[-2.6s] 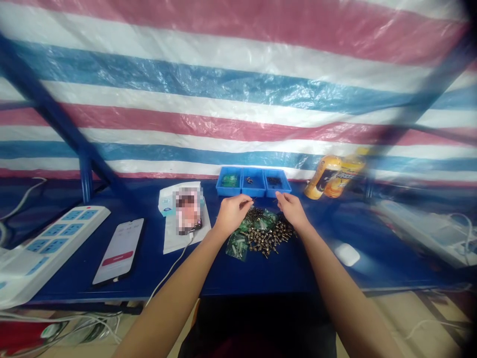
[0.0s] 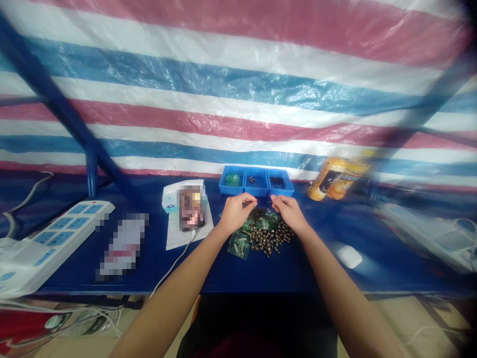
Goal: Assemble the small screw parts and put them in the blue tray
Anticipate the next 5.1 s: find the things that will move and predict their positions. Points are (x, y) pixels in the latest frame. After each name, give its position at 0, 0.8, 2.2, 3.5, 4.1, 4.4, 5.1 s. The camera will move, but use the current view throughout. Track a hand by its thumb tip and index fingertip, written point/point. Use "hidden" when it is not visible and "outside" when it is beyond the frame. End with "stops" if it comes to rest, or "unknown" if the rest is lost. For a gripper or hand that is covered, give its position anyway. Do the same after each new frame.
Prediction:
small dark screw: (271, 200) (261, 206) (280, 195) (278, 191) hidden hidden hidden
left hand: (256, 204)/(257, 204) (257, 207)/(261, 208) (247, 204)/(252, 202) (247, 214)/(252, 216) (248, 211)/(252, 213) (247, 209)/(252, 211) (249, 204)/(253, 203)
right hand: (272, 196)/(275, 210) (262, 207)/(261, 208) (281, 191)/(280, 192) (278, 195)/(278, 188) (286, 189)/(286, 201) (277, 199)/(277, 199) (287, 189)/(285, 193)

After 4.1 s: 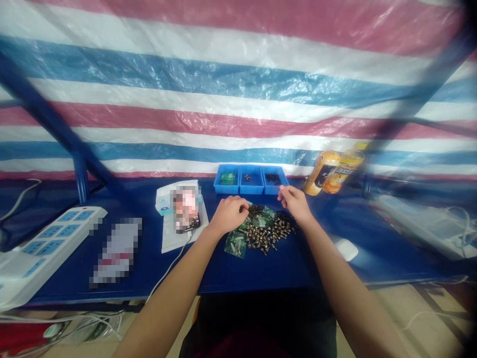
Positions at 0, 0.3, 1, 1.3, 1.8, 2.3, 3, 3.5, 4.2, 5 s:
small black ring part: hidden (247, 207) (248, 201) (251, 199) (263, 199) (262, 199) (278, 191) hidden hidden hidden
left hand: (244, 209)/(248, 211) (243, 207)/(248, 208) (244, 202)/(249, 200) (248, 201)/(253, 199) (258, 206)/(266, 197) (259, 206)/(262, 197) (245, 212)/(250, 209) (245, 209)/(251, 211) (240, 208)/(247, 206) (243, 210)/(246, 210)
right hand: (281, 185)/(282, 197) (272, 195)/(272, 195) (282, 185)/(280, 189) (274, 191)/(269, 190) (261, 203)/(265, 211) (264, 202)/(266, 208) (278, 187)/(279, 190) (273, 191)/(273, 194) stops

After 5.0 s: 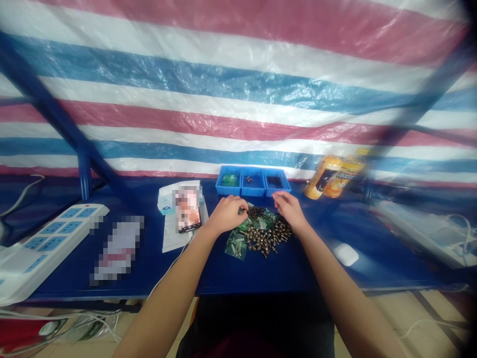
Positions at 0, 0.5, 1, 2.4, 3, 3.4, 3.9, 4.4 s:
small dark screw: (274, 198) (257, 206) (257, 204) (277, 194) (268, 202) (280, 195) hidden hidden
left hand: (244, 212)/(247, 212) (247, 204)/(250, 204) (255, 207)/(258, 207) (252, 204)/(253, 202) (255, 204)/(257, 196) (248, 203)/(252, 201) (243, 209)/(248, 208) (242, 210)/(248, 210)
right hand: (273, 194)/(273, 198) (260, 211)/(257, 205) (259, 208)/(259, 205) (277, 192)/(276, 190) (267, 199)/(270, 210) (283, 188)/(281, 193) (271, 213)/(269, 215) (270, 214)/(268, 217)

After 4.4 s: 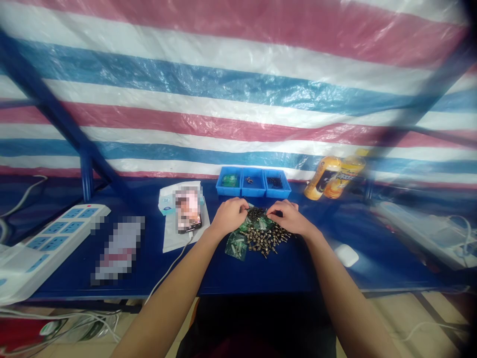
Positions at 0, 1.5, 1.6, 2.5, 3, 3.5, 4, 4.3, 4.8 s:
small dark screw: (268, 215) (261, 207) (261, 204) (276, 202) hidden hidden hidden hidden hidden
small dark screw: hidden hidden hidden hidden (280, 216) (287, 203) (281, 200) (274, 203) (279, 199)
left hand: (242, 211)/(248, 211) (260, 209)/(259, 211) (256, 203)/(257, 207) (252, 203)/(253, 207) stops
right hand: (269, 215)/(267, 218) (262, 206)/(263, 213) (264, 207)/(264, 207) (277, 202)/(276, 205) (283, 216)/(281, 216) (287, 204)/(288, 209) (281, 197)/(285, 210) (275, 201)/(281, 215) (279, 199)/(279, 200)

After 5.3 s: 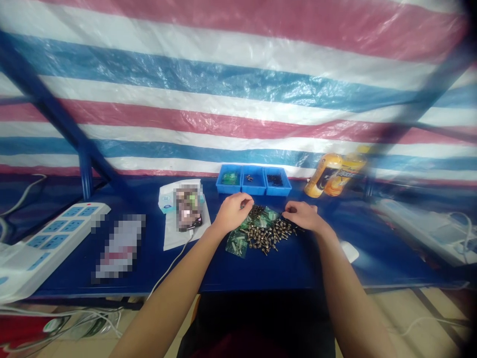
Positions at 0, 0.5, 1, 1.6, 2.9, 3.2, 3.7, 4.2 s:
small dark screw: (283, 214) (280, 212) (275, 204) (265, 203) (279, 198) (279, 198) (278, 194) (262, 207)
left hand: (253, 202)/(255, 206) (253, 203)/(255, 207) (258, 207)/(258, 206) (266, 214)/(267, 214) (255, 203)/(261, 202) (256, 203)/(260, 204) (257, 204)/(261, 205) (261, 209)/(263, 211)
right hand: (285, 213)/(288, 216) (280, 212)/(281, 215) (275, 204)/(277, 208) (265, 205)/(262, 202) (280, 194)/(281, 204) (279, 194)/(285, 209) (278, 197)/(277, 192) (264, 208)/(261, 207)

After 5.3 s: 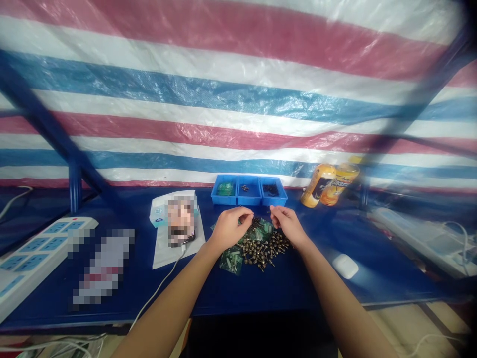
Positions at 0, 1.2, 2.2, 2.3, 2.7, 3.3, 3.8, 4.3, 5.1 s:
small dark screw: hidden (265, 220) (264, 215) (261, 217) (257, 220) (265, 213) (264, 211) (273, 208) (273, 209)
left hand: (251, 216)/(255, 218) (252, 227)/(255, 226) (254, 220)/(256, 219) (255, 219)/(256, 219) (256, 216)/(257, 220) (254, 213)/(249, 221) stops
right hand: (270, 207)/(275, 219) (268, 222)/(264, 223) (267, 217)/(265, 218) (264, 218)/(262, 219) (259, 222)/(256, 222) (268, 213)/(265, 211) (268, 214)/(264, 212) (275, 208)/(277, 224) (273, 206)/(279, 222)

